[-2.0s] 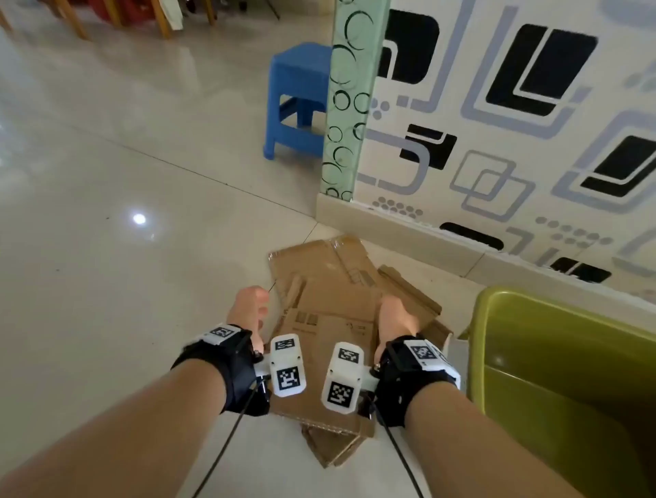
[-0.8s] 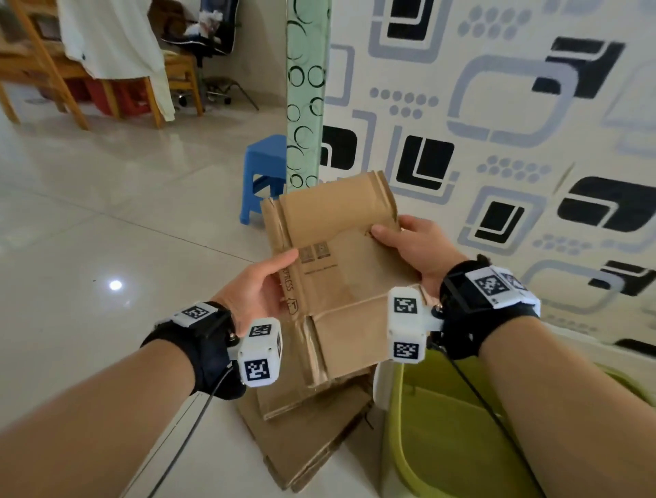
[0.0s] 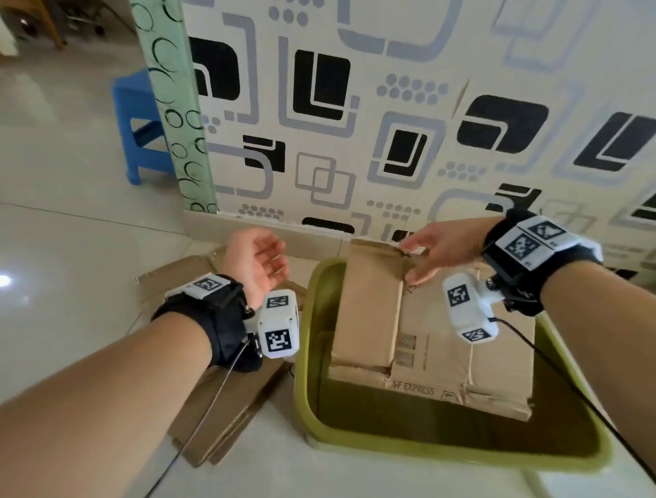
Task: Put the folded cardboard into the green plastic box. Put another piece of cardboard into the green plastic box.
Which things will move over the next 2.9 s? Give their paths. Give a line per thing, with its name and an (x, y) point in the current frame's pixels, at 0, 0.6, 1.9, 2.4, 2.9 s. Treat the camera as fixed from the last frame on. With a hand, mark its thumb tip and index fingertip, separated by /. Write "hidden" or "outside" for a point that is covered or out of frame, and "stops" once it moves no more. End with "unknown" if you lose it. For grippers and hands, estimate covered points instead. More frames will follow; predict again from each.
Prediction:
small folded SF Express cardboard: (430, 334) (427, 376) (404, 365) stops
flattened cardboard with printed drawing: (184, 282) (184, 282) (184, 282) (184, 282) (121, 291)
left hand: (273, 240)/(276, 241) (345, 254)/(351, 255) (226, 215)/(233, 215) (138, 319)/(133, 326) (164, 329)/(164, 332)
right hand: (403, 281)/(397, 247) (400, 335)/(389, 304) (305, 203)/(305, 213) (218, 292)/(235, 287) (227, 310)/(241, 315)

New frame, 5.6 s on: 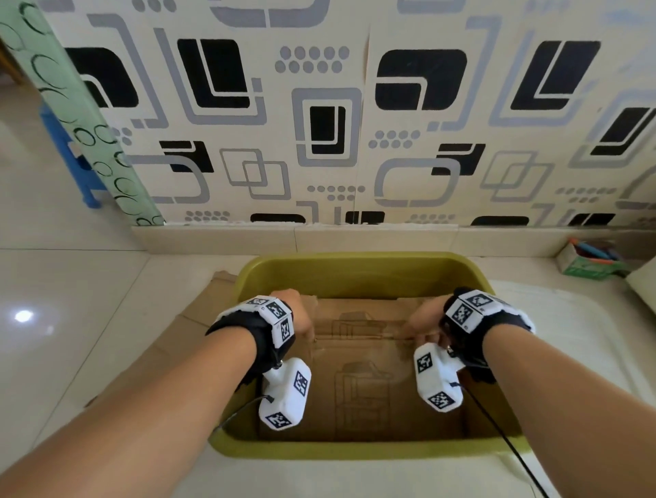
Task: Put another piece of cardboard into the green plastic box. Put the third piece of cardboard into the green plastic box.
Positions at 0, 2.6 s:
large plain flattened cardboard: (179, 337) (154, 359)
left hand: (311, 332)/(294, 324) (52, 362)/(65, 368)
right hand: (405, 335)/(418, 340) (187, 280)/(226, 274)

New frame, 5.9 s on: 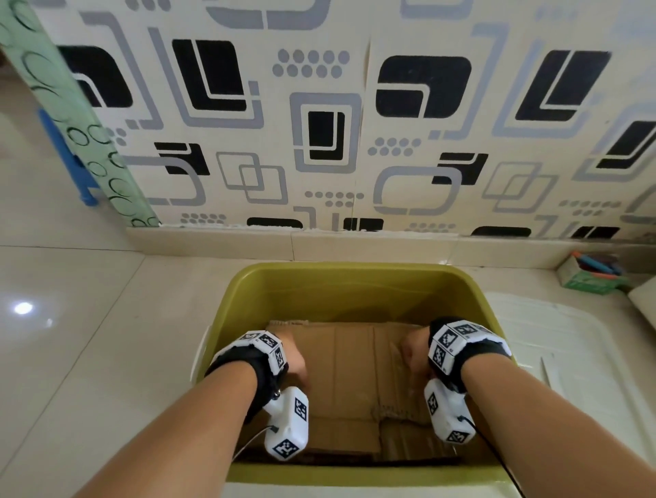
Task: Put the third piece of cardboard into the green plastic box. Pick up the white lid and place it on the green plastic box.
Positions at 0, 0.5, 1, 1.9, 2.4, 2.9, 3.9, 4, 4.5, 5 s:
white plastic lid: (564, 370) (564, 370) (564, 370) (571, 406) (608, 316) (508, 280) (344, 362) (342, 361) (355, 360) (359, 362)
left hand: (311, 379)/(291, 368) (357, 302)/(356, 305) (516, 287)/(477, 263) (493, 308)/(464, 283) (479, 259)/(464, 243) (298, 179)/(308, 193) (226, 332)/(221, 327) (226, 331)/(219, 326) (230, 337)/(213, 336) (231, 331)/(213, 330)
right hand: (412, 388)/(430, 373) (397, 317)/(399, 322) (587, 313)/(587, 328) (549, 386)/(565, 390) (586, 302)/(612, 308) (481, 273)/(496, 247) (346, 370)/(340, 337) (346, 370)/(341, 338) (439, 270)/(455, 253) (493, 352)/(513, 354)

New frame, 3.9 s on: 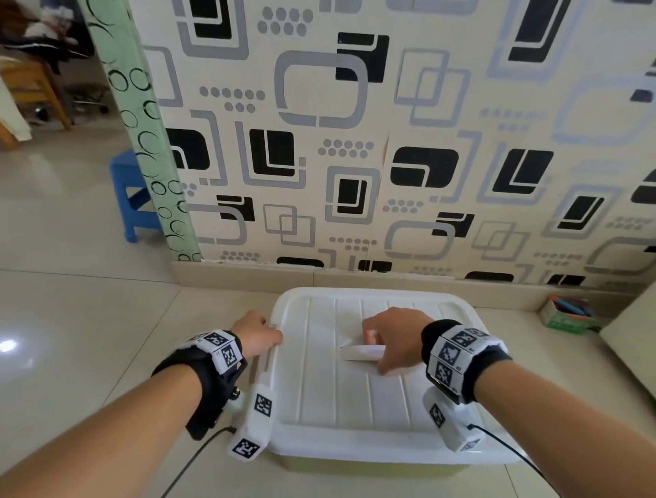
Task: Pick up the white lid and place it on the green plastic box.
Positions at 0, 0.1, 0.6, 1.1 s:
right hand: (375, 372)/(369, 348) (375, 372)/(370, 348) (443, 298)/(454, 286) (487, 362)/(503, 365)

